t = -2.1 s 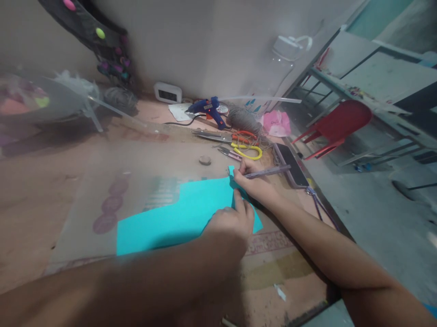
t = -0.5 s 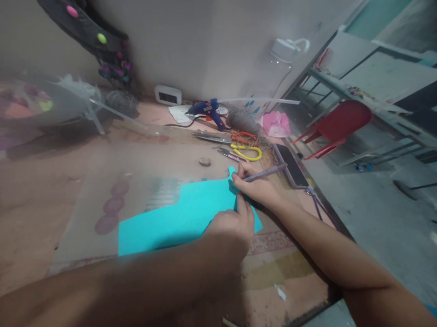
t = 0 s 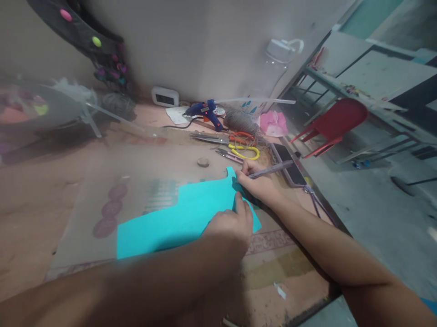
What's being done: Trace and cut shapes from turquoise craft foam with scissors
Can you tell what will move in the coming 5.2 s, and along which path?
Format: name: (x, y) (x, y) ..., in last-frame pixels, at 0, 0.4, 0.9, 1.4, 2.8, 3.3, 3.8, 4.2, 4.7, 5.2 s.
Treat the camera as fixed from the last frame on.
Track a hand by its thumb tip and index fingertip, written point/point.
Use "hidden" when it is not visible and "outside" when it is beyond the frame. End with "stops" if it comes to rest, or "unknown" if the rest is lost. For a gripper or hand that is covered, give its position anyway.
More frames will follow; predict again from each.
turquoise craft foam sheet: (193, 212) (193, 212) (193, 212) (193, 212) (193, 212) (193, 212) (193, 212) (193, 212) (193, 212) (215, 197)
purple mechanical pencil: (265, 171) (262, 174) (263, 172) (264, 171) (278, 159) (272, 166) (267, 172) (257, 170) (259, 169) (255, 170)
left hand: (240, 219)/(244, 201) (239, 223)/(243, 203) (238, 221)/(245, 203) (239, 221)/(244, 203) (240, 222)/(244, 205) (182, 269)/(191, 228) (177, 267)/(178, 225) (175, 260)/(177, 222) (181, 259)/(183, 220) (201, 252)/(198, 217)
right hand: (235, 173)/(245, 178) (233, 176)/(243, 179) (236, 175)/(245, 178) (235, 172)/(245, 176) (249, 152)/(254, 164) unknown

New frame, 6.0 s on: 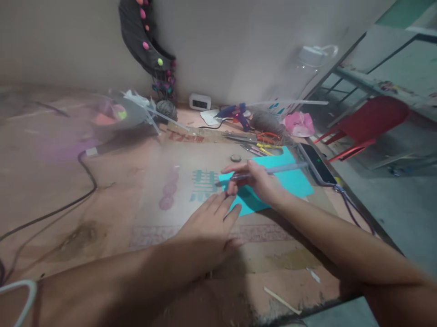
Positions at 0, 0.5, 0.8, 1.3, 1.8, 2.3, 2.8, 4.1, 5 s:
purple mechanical pencil: (266, 172) (268, 164) (263, 178) (261, 171) (276, 164) (262, 170) (260, 171) (260, 168) (285, 145)
right hand: (249, 157)/(225, 176) (246, 156)/(235, 165) (232, 175)/(239, 174) (231, 171)/(242, 174) (246, 153)/(247, 164) (230, 168)/(242, 173) (232, 169)/(243, 174) (232, 172)/(242, 175) (261, 136)/(251, 149)

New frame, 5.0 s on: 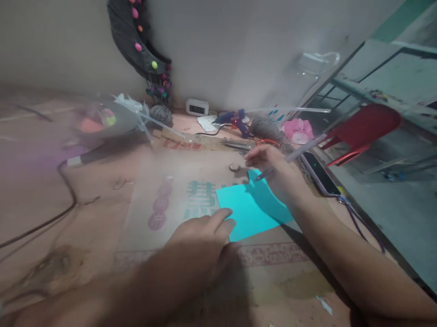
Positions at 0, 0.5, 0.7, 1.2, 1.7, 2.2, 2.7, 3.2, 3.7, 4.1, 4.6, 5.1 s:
purple mechanical pencil: (290, 157) (264, 196) (264, 201) (263, 203) (263, 204) (264, 170) (246, 183) (233, 195) (239, 197) (240, 194) (238, 197) (238, 194)
small worn gray eraser: (234, 167) (234, 167) (234, 167) (234, 167) (234, 167) (234, 167) (231, 183) (219, 191) (224, 201) (226, 196) (224, 197) (224, 193)
left hand: (230, 240)/(233, 225) (237, 226)/(229, 237) (244, 245)/(240, 236) (240, 239)/(236, 244) (240, 239)/(235, 245) (234, 247)/(242, 238) (236, 248)/(241, 227) (240, 244)/(240, 220) (239, 244)/(239, 221) (236, 246)/(237, 223) stops
right hand: (263, 147)/(252, 160) (285, 149)/(262, 185) (289, 142)/(289, 179) (270, 150)/(284, 179) (275, 146)/(282, 179) (250, 162)/(240, 158) (232, 184)/(230, 181) (228, 193)/(224, 196) (228, 197)/(225, 200) (228, 194)/(228, 197) stops

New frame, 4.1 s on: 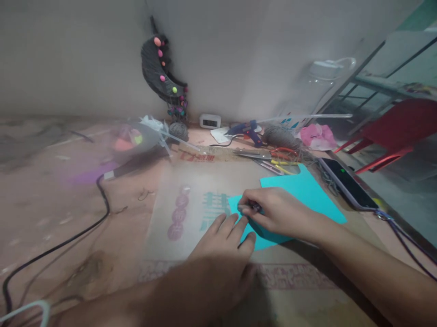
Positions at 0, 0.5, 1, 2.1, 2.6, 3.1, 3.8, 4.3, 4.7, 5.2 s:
purple mechanical pencil: (256, 207) (254, 211) (253, 207) (254, 211) (252, 209) (307, 184) (264, 188) (279, 192) (274, 193) (272, 195)
small worn gray eraser: (241, 210) (239, 211) (239, 206) (239, 209) (236, 207) (231, 177) stops
right hand: (243, 208)/(243, 210) (244, 208)/(241, 210) (244, 205)/(241, 207) (244, 207)/(240, 210) (242, 207)/(239, 208) (270, 169)/(255, 157) (273, 160)/(252, 187) (237, 191)/(243, 198) (235, 193)/(250, 198) (237, 195)/(250, 200)

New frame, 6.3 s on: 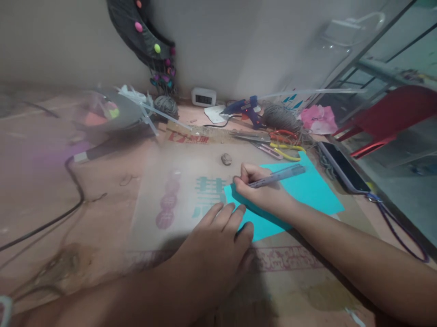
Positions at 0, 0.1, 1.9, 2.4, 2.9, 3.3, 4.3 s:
purple mechanical pencil: (272, 178) (271, 178) hidden (338, 212) (274, 176) (271, 176) (266, 215)

